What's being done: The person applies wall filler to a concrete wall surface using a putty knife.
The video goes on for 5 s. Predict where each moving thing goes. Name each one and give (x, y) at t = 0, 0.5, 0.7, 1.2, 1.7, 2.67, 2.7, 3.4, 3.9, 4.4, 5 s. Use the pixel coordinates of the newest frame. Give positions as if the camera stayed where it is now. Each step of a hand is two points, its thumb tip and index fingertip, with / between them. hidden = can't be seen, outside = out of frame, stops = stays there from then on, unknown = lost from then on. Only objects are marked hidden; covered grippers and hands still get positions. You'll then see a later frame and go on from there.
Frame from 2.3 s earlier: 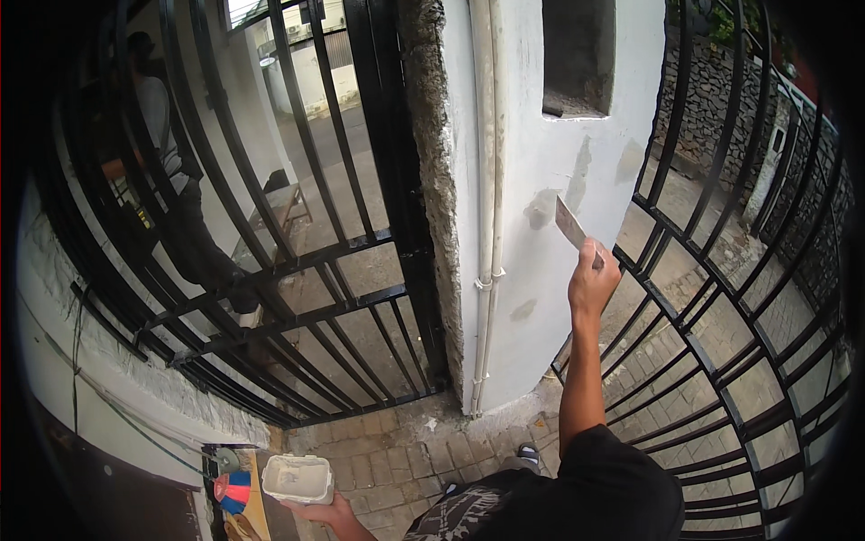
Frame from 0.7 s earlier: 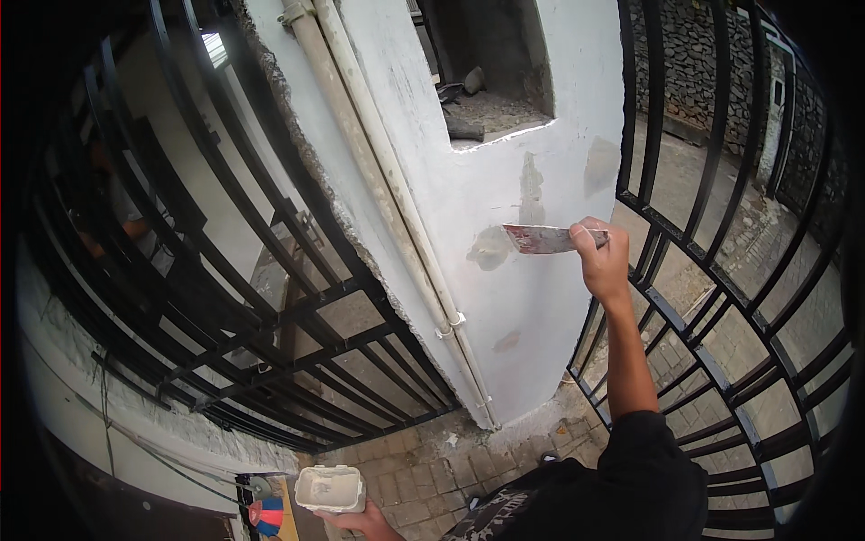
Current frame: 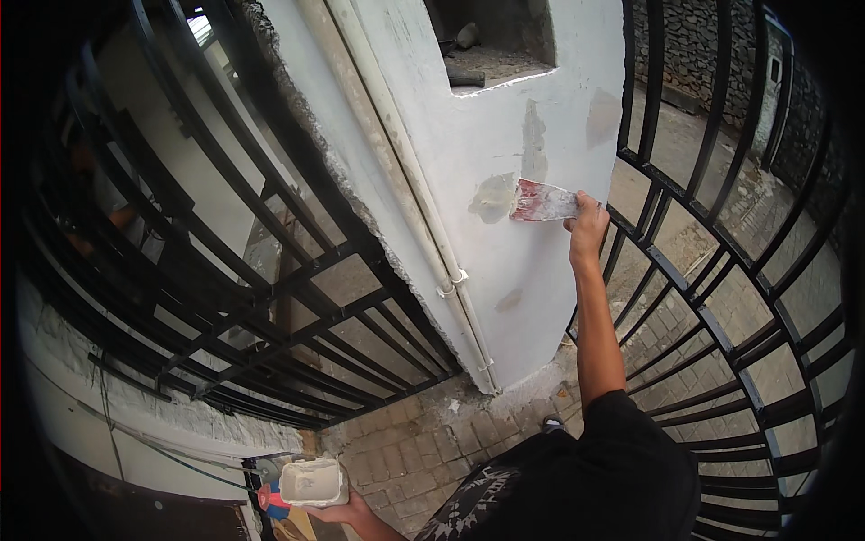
metal putty knife: (547, 203) (542, 204) (526, 217) (529, 213) (485, 236) (483, 255) (486, 262) (517, 202) (512, 202) (550, 276) (505, 231)
white plastic tub of wall filler: (312, 483) (316, 458) (314, 451) (307, 468) (308, 474) (308, 477) (308, 477) (310, 483) (318, 482) (334, 473) (386, 496)
left hand: (297, 503)/(295, 475) (296, 479)/(297, 451) (293, 471)/(298, 443) (288, 487)/(293, 459) (290, 494)/(292, 467) (291, 496)/(291, 470) (292, 497)/(291, 471) (296, 501)/(294, 477) (303, 505)/(301, 481) (315, 494)/(314, 467) (369, 521)/(362, 490)
right hand: (583, 192)/(572, 202) (575, 194)/(569, 217) (531, 219)/(534, 228) (511, 234)/(527, 220) (479, 269)/(483, 236) (486, 288)/(480, 252) (490, 294)/(484, 258) (516, 252)/(514, 213) (511, 252)/(505, 213) (550, 310)/(550, 280) (515, 277)/(503, 249)

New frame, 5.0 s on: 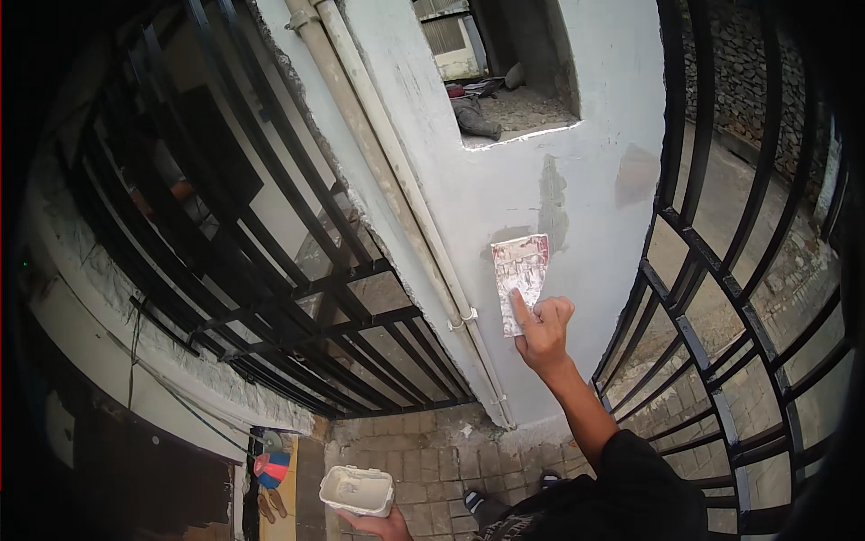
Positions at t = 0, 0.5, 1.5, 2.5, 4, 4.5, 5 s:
metal putty knife: (519, 279) (507, 262) (557, 277) (560, 261) (508, 269) (482, 281) (526, 286)
white plastic tub of wall filler: (357, 491) (375, 497) hidden hidden (350, 517) (292, 483) (289, 476)
left hand: (333, 507)/(338, 480) (353, 517)/(354, 490) unknown
right hand: (521, 325)/(511, 297) (515, 310)/(501, 281) (574, 289)/(562, 293) (578, 271)/(570, 284) (498, 313)/(516, 269) (477, 315)/(498, 278) (525, 303)/(531, 297)

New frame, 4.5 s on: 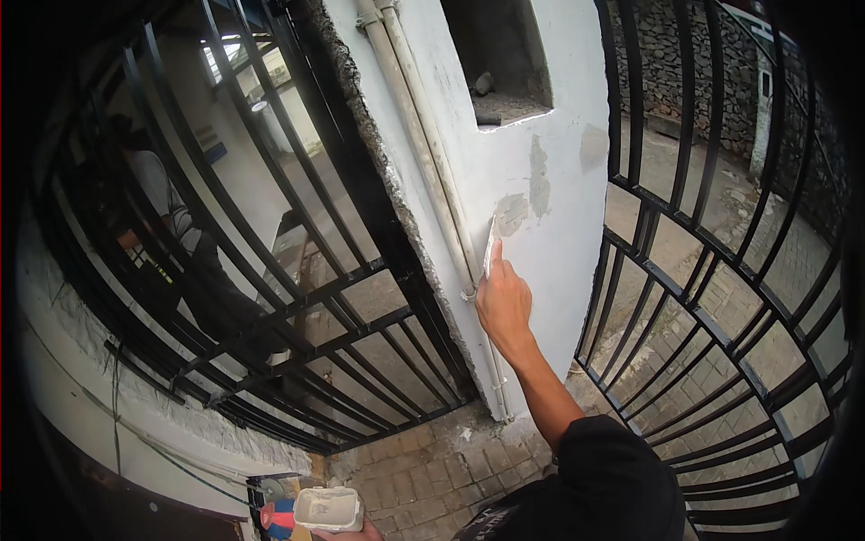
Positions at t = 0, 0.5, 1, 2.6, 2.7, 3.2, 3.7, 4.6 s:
metal putty knife: (491, 246) (530, 242) (564, 222) (531, 229) (502, 228) (495, 243) (513, 276) (549, 220)
white plastic tub of wall filler: (327, 509) (321, 503) (327, 478) (316, 409) (319, 410) (318, 416) (331, 408) (329, 415)
left hand: (313, 522)/(313, 498) (306, 516)/(307, 493) (309, 495)/(312, 471) (291, 418)/(303, 401) (293, 420)/(306, 403) (293, 425)/(305, 407) (305, 415)/(316, 396) (305, 424)/(315, 404)
right hand: (491, 277)/(505, 240) (533, 255)/(535, 250) (579, 226)/(580, 239) (517, 257)/(518, 230) (500, 262)/(498, 234) (500, 274)/(496, 245) (513, 305)/(506, 277) (564, 229)/(561, 224)

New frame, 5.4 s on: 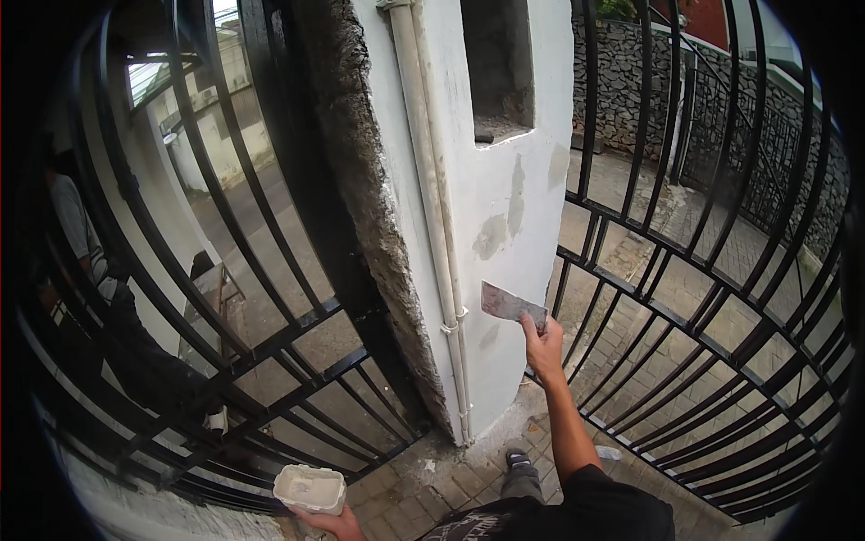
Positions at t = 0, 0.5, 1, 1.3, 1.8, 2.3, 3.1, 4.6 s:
metal putty knife: (511, 306) (525, 295) (478, 320) (562, 433) (521, 439) (604, 479) (629, 476) (609, 386)
white plastic tub of wall filler: (309, 490) (319, 492) (316, 491) (336, 494) (435, 477) outside (562, 498) (559, 441)
left hand: (288, 508)/(289, 484) (297, 509)/(299, 484) (294, 512)/(295, 486) (310, 508)/(317, 485) (394, 482)/(411, 458) outside/(444, 536) (532, 519)/(536, 492) (543, 466)/(533, 441)
right hand: (526, 313)/(522, 310) (540, 302)/(532, 300) (496, 352)/(489, 327) (559, 431)/(562, 421) (535, 437)/(528, 446) (601, 477)/(605, 483) (630, 468)/(627, 470) (627, 373)/(619, 373)

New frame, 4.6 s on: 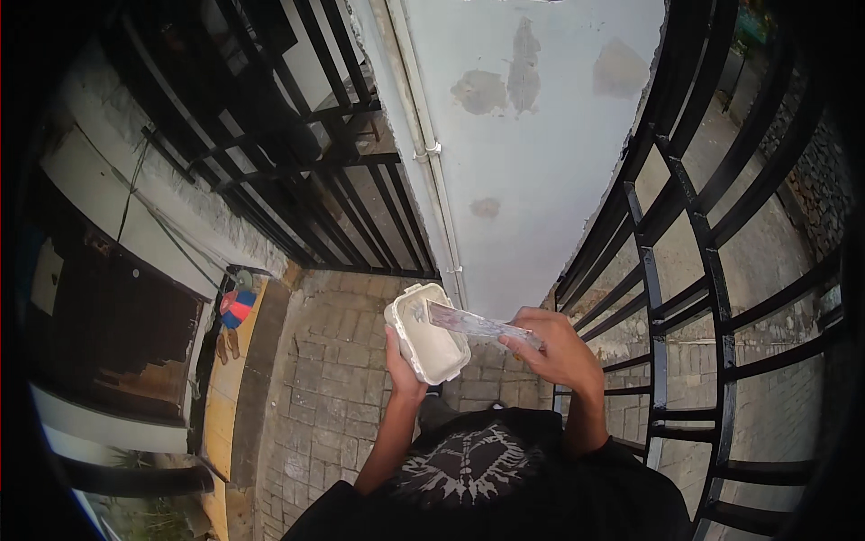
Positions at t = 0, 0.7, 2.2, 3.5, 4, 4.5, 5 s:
metal putty knife: (478, 326) (467, 336) (444, 353) (455, 347) (462, 325) (445, 355) (465, 358)
left hand: (386, 328)/(413, 309) (391, 335)/(418, 317) (366, 348)/(392, 317) (374, 342)/(401, 316) (369, 346)/(398, 315) (375, 350)/(400, 320) (373, 354)/(399, 324)
right hand: (506, 338)/(510, 334) (495, 352)/(493, 343) (473, 373)/(464, 360) (473, 337)/(479, 353) (486, 336)/(485, 350) (473, 376)/(464, 365) (482, 380)/(477, 371)

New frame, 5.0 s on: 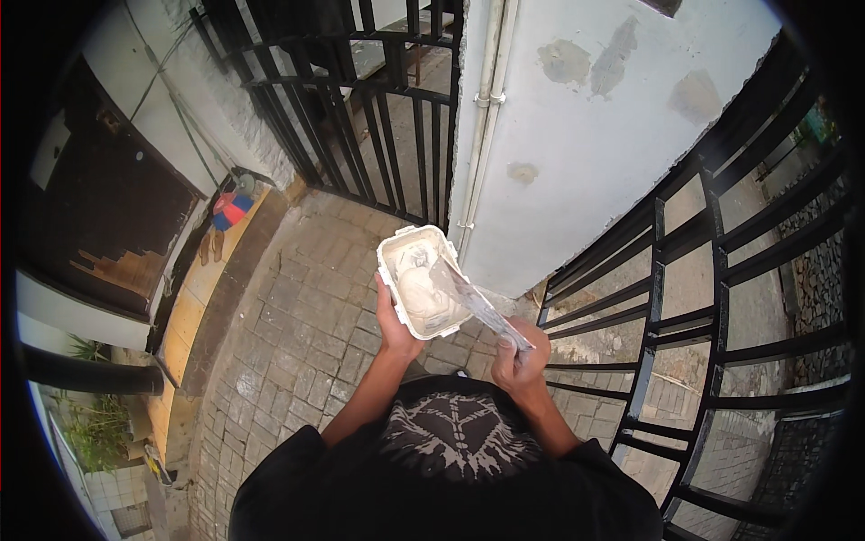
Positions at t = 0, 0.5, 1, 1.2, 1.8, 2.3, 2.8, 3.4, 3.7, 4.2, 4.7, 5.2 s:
metal putty knife: (477, 303) (463, 305) (458, 308) (465, 313) (454, 326) (398, 273) (396, 276) (386, 270) (388, 275) (394, 275) (390, 271) (386, 266)
white plastic tub of wall filler: (424, 281) (427, 292) (429, 303) (429, 305) (418, 292) (413, 281) (411, 281) (407, 278) (402, 277) (408, 280) stops
right hand: (488, 331)/(486, 319) (477, 332)/(474, 321) (471, 337)/(470, 322) (473, 339)/(473, 324) (474, 344)/(478, 341) (407, 288)/(408, 300) (398, 285)/(400, 292) (391, 280)/(395, 291) (392, 289)/(396, 296) (400, 287)/(402, 296) (391, 286)/(393, 293) (386, 275)/(389, 285)

